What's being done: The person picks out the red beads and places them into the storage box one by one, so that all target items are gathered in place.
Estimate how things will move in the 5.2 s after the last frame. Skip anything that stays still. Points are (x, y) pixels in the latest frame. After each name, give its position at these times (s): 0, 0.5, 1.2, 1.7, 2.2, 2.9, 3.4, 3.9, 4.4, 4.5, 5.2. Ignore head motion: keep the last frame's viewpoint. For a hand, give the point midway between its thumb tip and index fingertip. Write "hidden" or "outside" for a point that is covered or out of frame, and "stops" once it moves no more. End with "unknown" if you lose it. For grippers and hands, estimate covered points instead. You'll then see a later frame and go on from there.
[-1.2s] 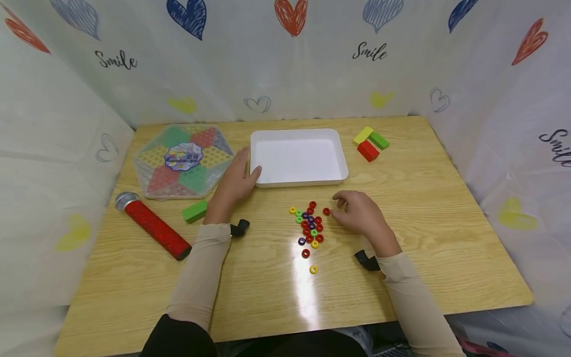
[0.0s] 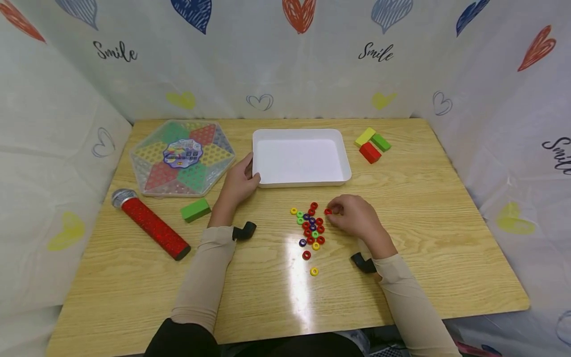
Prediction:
red bead: (327, 211) (332, 192) (330, 147) (322, 145) (316, 145) stops
right hand: (326, 214) (329, 197) (329, 150) (321, 147) (317, 147) (314, 150) (314, 142) (308, 160) (309, 196) (309, 199) (308, 209)

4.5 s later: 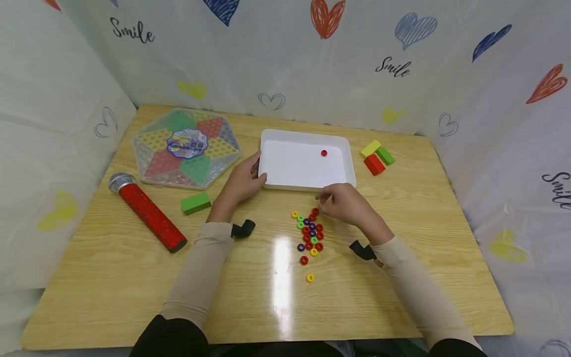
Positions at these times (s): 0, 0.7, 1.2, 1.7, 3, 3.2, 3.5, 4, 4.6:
red bead: (315, 211) (315, 210) (313, 190) (311, 162) (308, 155) stops
right hand: (316, 205) (313, 214) (311, 194) (309, 164) (307, 157) (307, 155) (309, 154) (308, 165) (313, 207)

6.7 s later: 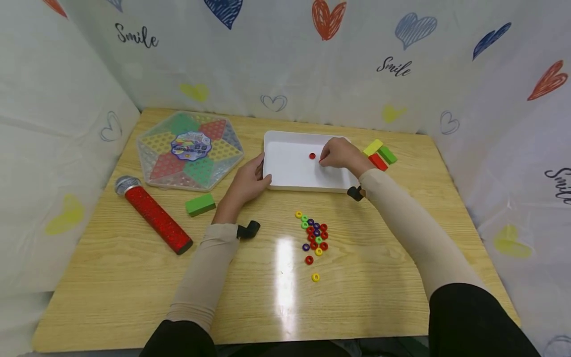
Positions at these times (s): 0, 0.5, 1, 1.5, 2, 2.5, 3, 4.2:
right hand: (319, 163) (320, 163) (321, 161) (326, 183) (326, 218) (321, 230) (321, 225) (302, 151)

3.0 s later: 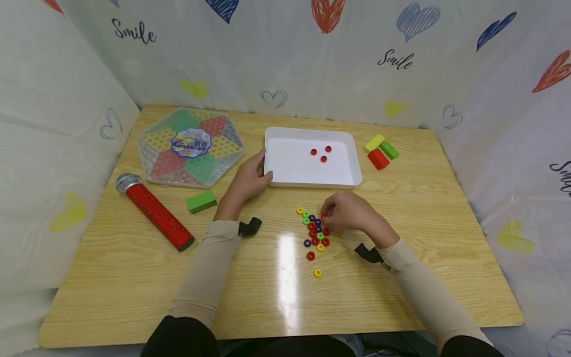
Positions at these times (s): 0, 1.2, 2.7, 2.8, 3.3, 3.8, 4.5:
red bead: (324, 216) hidden hidden hidden (301, 151) stops
red bead: (326, 231) (326, 231) (326, 231) (326, 231) (326, 231) (327, 232) (327, 217)
right hand: (322, 221) (303, 148) (296, 155) (297, 162) (313, 206) (326, 233) (326, 222)

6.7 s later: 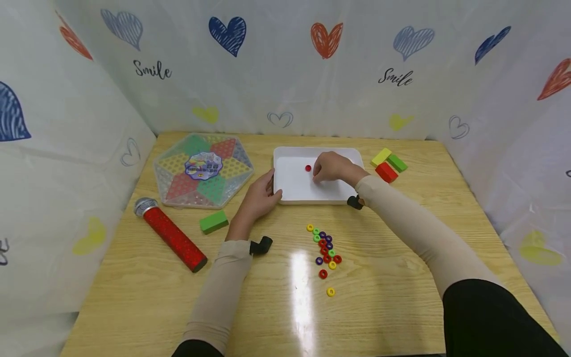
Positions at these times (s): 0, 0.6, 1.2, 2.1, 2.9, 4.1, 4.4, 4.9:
red bead: (337, 259) (337, 259) (337, 259) (341, 248) (304, 167) (285, 165) stops
right hand: (313, 179) (329, 196) (338, 245) (339, 252) (300, 170) (281, 166) (282, 166) (290, 164)

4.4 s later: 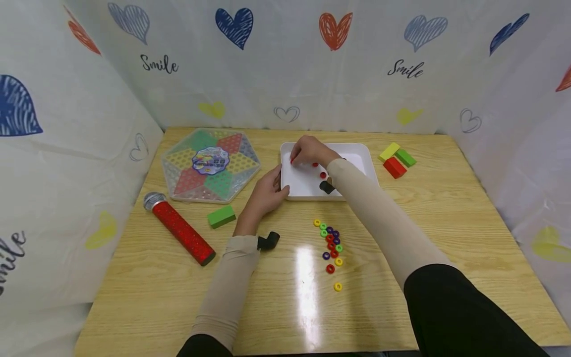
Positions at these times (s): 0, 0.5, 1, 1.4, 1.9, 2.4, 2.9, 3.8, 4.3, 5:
red bead: (330, 239) (330, 239) (330, 239) (330, 239) (330, 239) (330, 237) (330, 232) (309, 169) (305, 163) (303, 167)
right hand: (289, 161) (297, 159) (315, 180) (331, 220) (328, 241) (326, 243) (327, 237) (306, 171) (302, 163) (298, 165)

